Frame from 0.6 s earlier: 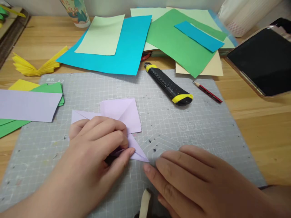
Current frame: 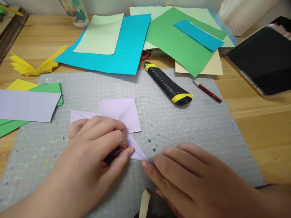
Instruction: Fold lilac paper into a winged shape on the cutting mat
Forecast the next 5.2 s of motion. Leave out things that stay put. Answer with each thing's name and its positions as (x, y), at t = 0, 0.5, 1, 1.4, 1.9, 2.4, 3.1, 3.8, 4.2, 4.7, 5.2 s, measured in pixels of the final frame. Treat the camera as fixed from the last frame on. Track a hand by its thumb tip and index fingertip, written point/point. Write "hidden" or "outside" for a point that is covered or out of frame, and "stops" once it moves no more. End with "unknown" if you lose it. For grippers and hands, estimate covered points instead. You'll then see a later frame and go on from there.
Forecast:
folded lilac origami paper: (121, 121) (121, 120) (121, 120) (121, 120) (121, 119) (121, 119) (121, 119) (122, 119) (115, 129) stops
left hand: (128, 145)/(126, 152) (129, 144)/(126, 152) (128, 146)/(126, 152) (128, 145)/(126, 152) (132, 146)/(128, 152) (133, 146)/(128, 153) (133, 146)/(128, 152) (132, 146)/(128, 153) (116, 150)/(117, 148) (118, 147)/(113, 153) (119, 145)/(113, 154)
right hand: (164, 179)/(148, 170) (161, 176)/(148, 171) (163, 175)/(151, 170) (162, 170)/(154, 174) (162, 170)/(153, 175) (159, 178)/(150, 172) (164, 176)/(153, 175) (161, 175)/(142, 167) (158, 181)/(137, 166) (157, 180)/(136, 170) (161, 180)/(138, 176)

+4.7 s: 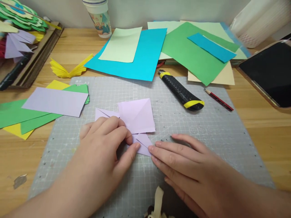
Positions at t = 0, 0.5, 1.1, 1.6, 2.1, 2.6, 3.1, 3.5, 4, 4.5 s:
folded lilac origami paper: (132, 128) (132, 128) (135, 127) (132, 129) (132, 129) (133, 129) (128, 124) (130, 115) (131, 115) (129, 123)
left hand: (135, 142)/(129, 148) (135, 141)/(129, 148) (119, 143)/(143, 148) (118, 138)/(139, 146) (120, 137)/(140, 145) (112, 142)/(138, 145) (87, 122)/(106, 108) (90, 126)/(110, 118) (91, 124)/(110, 111) (95, 129)/(115, 127)
right hand: (171, 173)/(150, 165) (175, 174)/(151, 170) (164, 178)/(147, 164) (138, 173)/(130, 155) (162, 180)/(150, 162) (179, 164)/(170, 162) (153, 143)/(153, 130) (163, 121)/(159, 120) (155, 127)/(147, 120) (146, 141)/(142, 131)

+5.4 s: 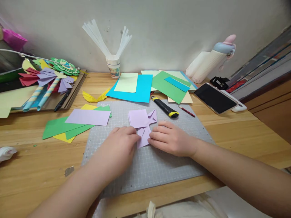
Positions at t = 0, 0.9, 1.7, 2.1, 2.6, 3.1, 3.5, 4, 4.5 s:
left hand: (130, 141)/(142, 142) (131, 164)/(146, 155) (135, 166)/(152, 149) (138, 166)/(150, 152) unknown
right hand: (152, 141)/(151, 142) (153, 137)/(155, 140) (150, 134)/(152, 137) stops

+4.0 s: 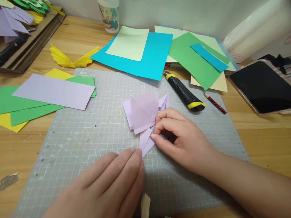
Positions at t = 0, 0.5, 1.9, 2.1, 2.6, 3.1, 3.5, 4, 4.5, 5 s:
left hand: (134, 191)/(144, 168) (131, 193)/(144, 168) (129, 196)/(140, 174) (133, 192)/(142, 172) (136, 189)/(143, 171) (138, 188)/(144, 171) (140, 189)/(146, 171) (123, 180)/(151, 156) (124, 175)/(149, 157) (123, 175)/(148, 157)

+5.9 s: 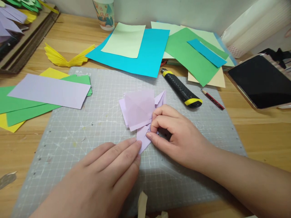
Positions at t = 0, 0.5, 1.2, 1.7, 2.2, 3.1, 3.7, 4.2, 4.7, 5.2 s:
left hand: (120, 172)/(143, 159) (119, 176)/(139, 166) (119, 173)/(145, 155) (120, 174)/(145, 155) (119, 174)/(146, 155) (128, 168)/(149, 151) (137, 178)/(141, 165) (123, 166)/(139, 150) (117, 170)/(142, 153) (111, 176)/(139, 165)
right hand: (153, 132)/(155, 138) (152, 132)/(155, 138) (152, 132)/(155, 137) (154, 131)/(157, 137) (160, 136)/(155, 136) (165, 145)/(165, 154) (164, 144)/(161, 150) (164, 145)/(162, 150) (154, 134)/(155, 134) (154, 133)/(155, 136)

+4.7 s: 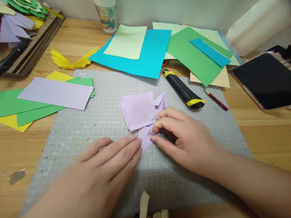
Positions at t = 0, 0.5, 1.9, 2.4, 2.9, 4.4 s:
left hand: (119, 170)/(144, 153) (113, 175)/(140, 165) (112, 177)/(142, 163) (114, 178)/(142, 164) (114, 179)/(142, 164) (120, 179)/(143, 170)
right hand: (155, 135)/(156, 135) (155, 134)/(156, 137) (150, 148)/(154, 144) (146, 145)/(148, 149) (145, 145)/(148, 145) (145, 142)/(147, 145)

